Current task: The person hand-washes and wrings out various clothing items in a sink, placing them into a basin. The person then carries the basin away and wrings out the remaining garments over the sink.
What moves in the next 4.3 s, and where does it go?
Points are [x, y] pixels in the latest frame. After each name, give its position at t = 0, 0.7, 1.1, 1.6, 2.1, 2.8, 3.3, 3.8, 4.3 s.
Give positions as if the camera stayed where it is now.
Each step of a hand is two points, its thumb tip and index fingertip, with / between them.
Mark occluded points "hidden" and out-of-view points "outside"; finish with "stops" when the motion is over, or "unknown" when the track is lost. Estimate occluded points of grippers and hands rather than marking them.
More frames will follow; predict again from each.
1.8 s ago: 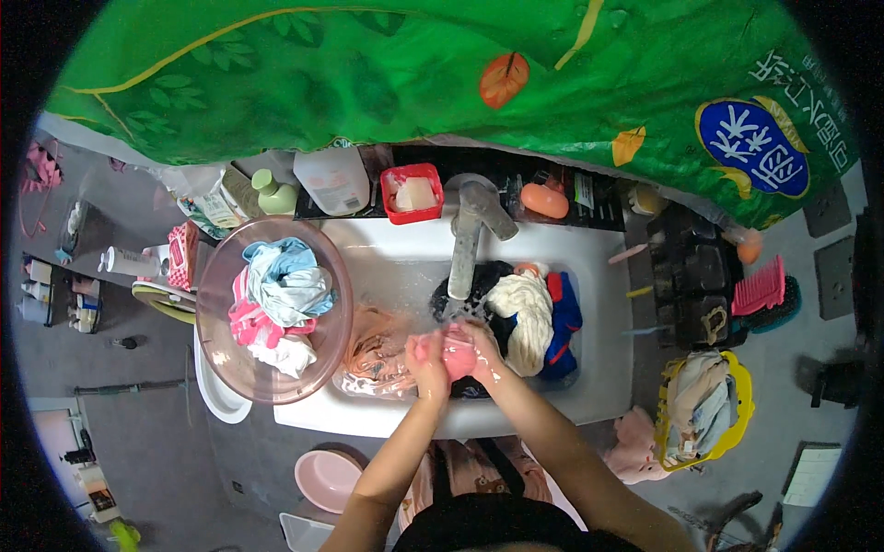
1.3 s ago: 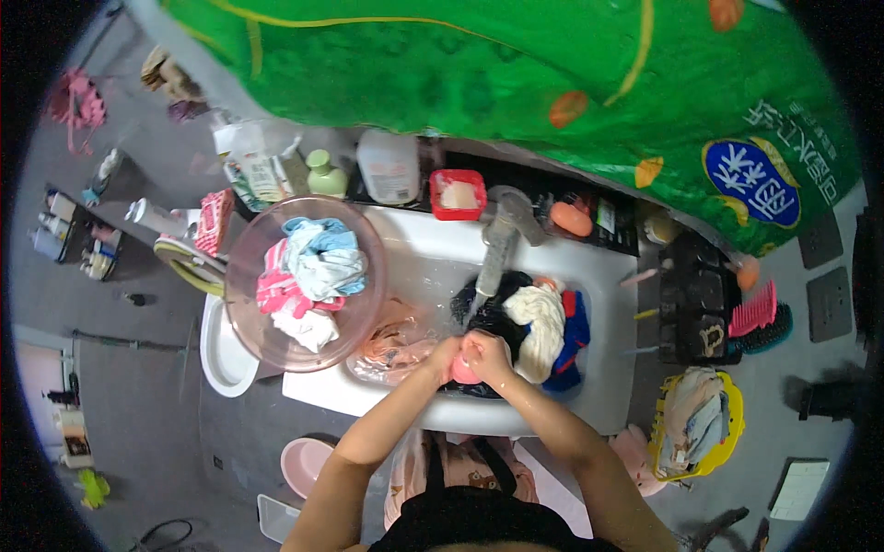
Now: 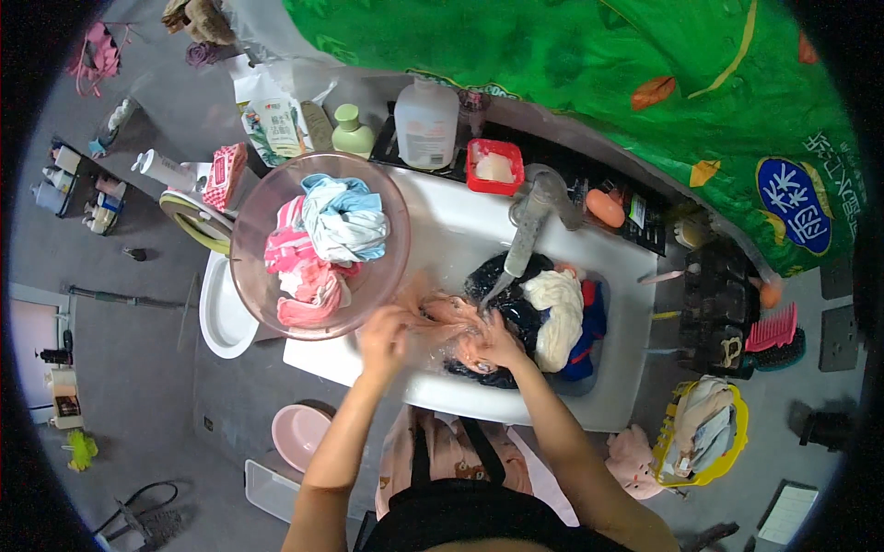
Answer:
peach printed garment: [443, 323] [456, 337] [461, 328] [464, 326] [461, 321] [450, 330] [474, 322] [454, 306] [474, 310]
left hand: [402, 328]/[406, 316] [451, 349]/[445, 331] [444, 313]/[434, 314] [451, 327]/[449, 306] [432, 305]/[432, 302] [440, 318]/[430, 316] [441, 302]/[426, 304] [448, 310]/[439, 304] [477, 298]/[481, 274]
right hand: [472, 341]/[490, 305] [509, 332]/[513, 329] [509, 307]/[512, 301] [538, 294]/[553, 267] [535, 296]/[536, 280] [511, 311]/[507, 303] [546, 308]/[533, 309] [481, 315]/[483, 311] [509, 294]/[507, 273]

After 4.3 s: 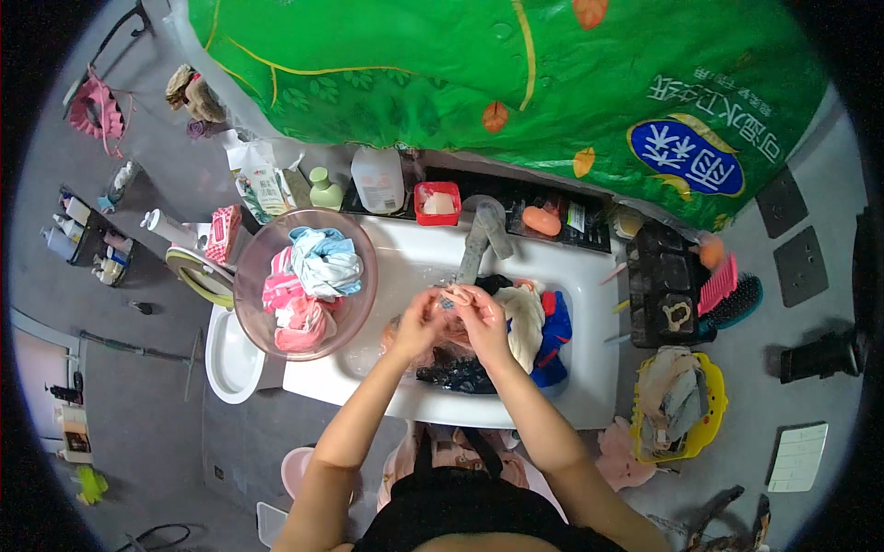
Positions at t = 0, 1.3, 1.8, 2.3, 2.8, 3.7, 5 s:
peach printed garment: [442, 323] [443, 342] [425, 321] [436, 322] [423, 317] [430, 369] [261, 297]
left hand: [443, 312]/[443, 291] [425, 320]/[464, 310] [429, 305]/[441, 299] [438, 312]/[449, 310] [438, 304]/[444, 303] [443, 352]/[449, 348] [303, 316]/[280, 294]
right hand: [463, 301]/[461, 285] [468, 348]/[457, 350] [446, 350]/[470, 314] [443, 347]/[438, 348] [444, 341]/[463, 320] [443, 336]/[434, 317] [365, 318]/[391, 288]

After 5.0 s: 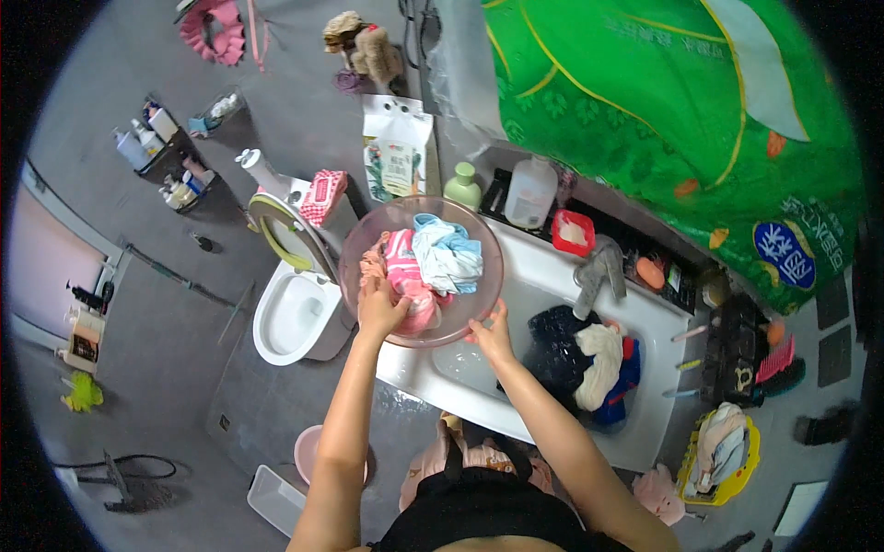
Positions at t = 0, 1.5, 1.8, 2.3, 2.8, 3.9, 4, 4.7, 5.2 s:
peach printed garment: [374, 269] [417, 273] stops
cream garment with orange trim: [599, 362] [593, 364] [580, 366] [559, 366] [549, 365] [561, 361] [559, 361] [543, 364] [564, 372]
black garment: [555, 348] [573, 345] [561, 332] [583, 302] stops
left hand: [407, 300]/[386, 272] [533, 380]/[533, 346] [515, 369]/[523, 354] [542, 357]/[536, 349] [526, 368]/[528, 337] [577, 374]/[578, 378] [582, 381]/[576, 385] [544, 381]/[546, 358] [556, 383]/[557, 349]
right hand: [469, 319]/[499, 296] [580, 381]/[586, 379] [541, 386]/[550, 379] [555, 385]/[558, 371] [567, 375]/[574, 363] [582, 356]/[560, 348] [576, 358]/[555, 349] [550, 365]/[565, 366] [588, 368]/[572, 361]

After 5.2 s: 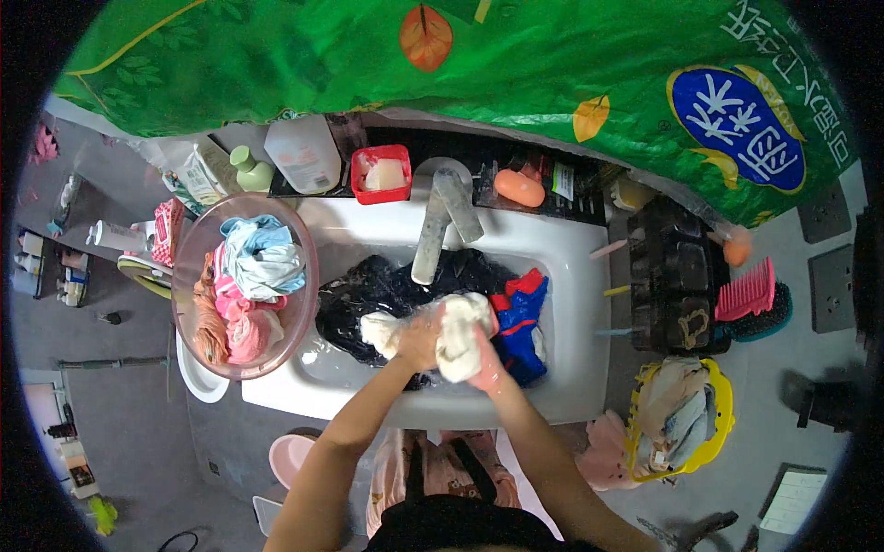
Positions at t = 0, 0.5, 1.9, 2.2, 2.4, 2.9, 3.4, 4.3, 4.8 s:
cream garment with orange trim: [452, 334] [437, 337] [445, 340] [443, 339] [442, 334] [440, 343] [455, 335] [396, 331] [408, 334]
left hand: [450, 346]/[438, 305] [459, 374]/[452, 330] [424, 383]/[435, 364] [425, 346]/[423, 337] [424, 336]/[415, 327] [406, 387]/[414, 370] [408, 348]/[412, 324] [375, 324]/[429, 305] [372, 314]/[413, 294]
right hand: [476, 324]/[456, 319] [444, 328]/[438, 318] [512, 314]/[519, 307] [459, 344]/[475, 315] [446, 343]/[454, 328] [459, 322]/[453, 307] [447, 349]/[453, 331] [416, 335]/[409, 319] [428, 350]/[417, 331]

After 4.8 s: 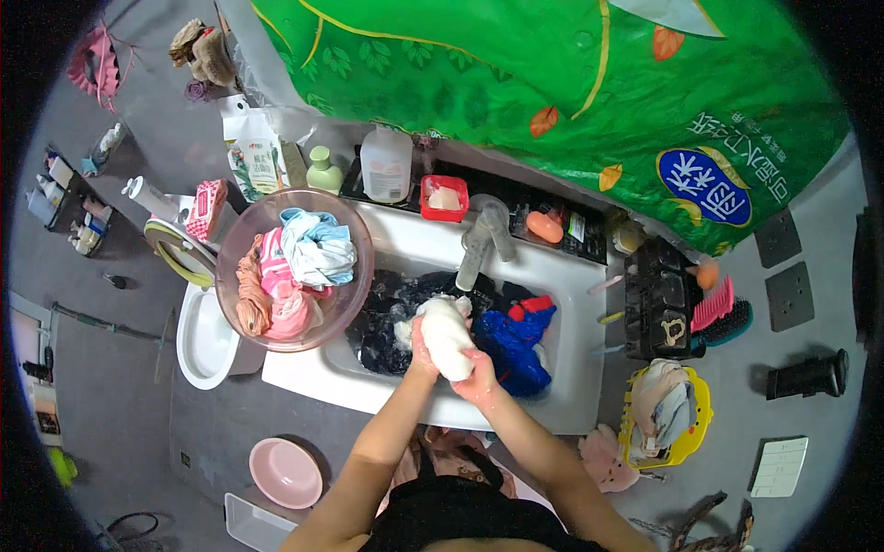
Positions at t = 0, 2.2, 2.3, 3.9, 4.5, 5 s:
cream garment with orange trim: [445, 335] [431, 349] [434, 350] [429, 364] [389, 353] [287, 257]
left hand: [418, 312]/[453, 302] [427, 363]/[445, 357] [429, 360]/[446, 359] [439, 353]/[441, 337] [394, 337]/[391, 321] [306, 275]/[284, 254]
right hand: [462, 350]/[451, 335] [428, 331]/[430, 317] [426, 331]/[431, 313] [411, 332]/[418, 319] [375, 291]/[378, 281] [349, 308]/[355, 283]

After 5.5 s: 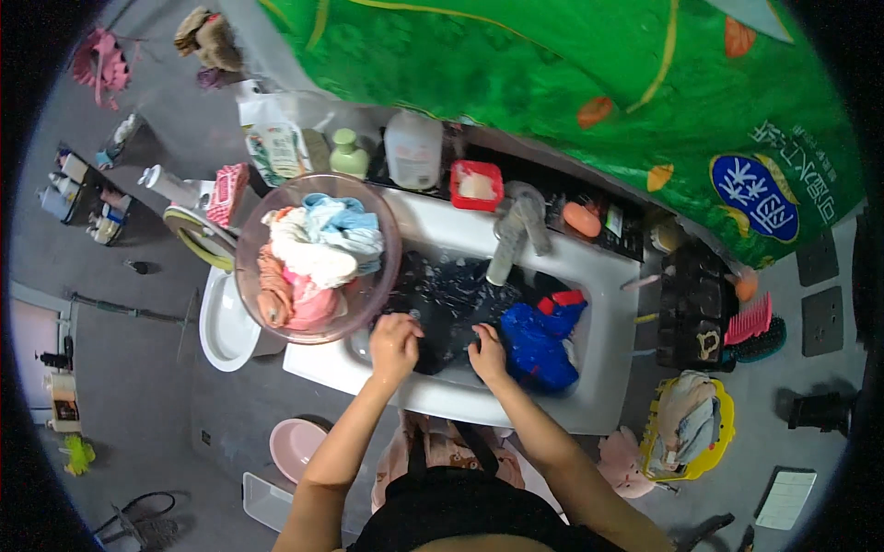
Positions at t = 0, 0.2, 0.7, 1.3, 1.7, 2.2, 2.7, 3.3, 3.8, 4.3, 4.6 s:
black garment: [446, 312] [470, 311] [477, 313] [476, 309] [496, 304] stops
blue shorts with red trim: [541, 339] [541, 339] [541, 339] [532, 338] [524, 342] [513, 347] [496, 354] [518, 353] [521, 353] [523, 344] [488, 343]
left hand: [408, 333]/[415, 331] [444, 331]/[444, 294] [492, 372]/[496, 355] [489, 348]/[493, 337] [485, 354]/[476, 322] [458, 357]/[470, 350] [484, 338]/[480, 313] [411, 320]/[420, 321] [491, 346]/[494, 334] [459, 348]/[474, 312] [447, 342]/[453, 324]
right hand: [472, 342]/[475, 325] [491, 356]/[504, 337] [482, 335]/[495, 313] [519, 354]/[535, 332] [503, 364]/[518, 345] [552, 322]/[537, 331] [477, 377]/[487, 356] [571, 337]/[575, 318] [556, 364]/[547, 324] [578, 340]/[576, 328] [501, 357]/[501, 326]

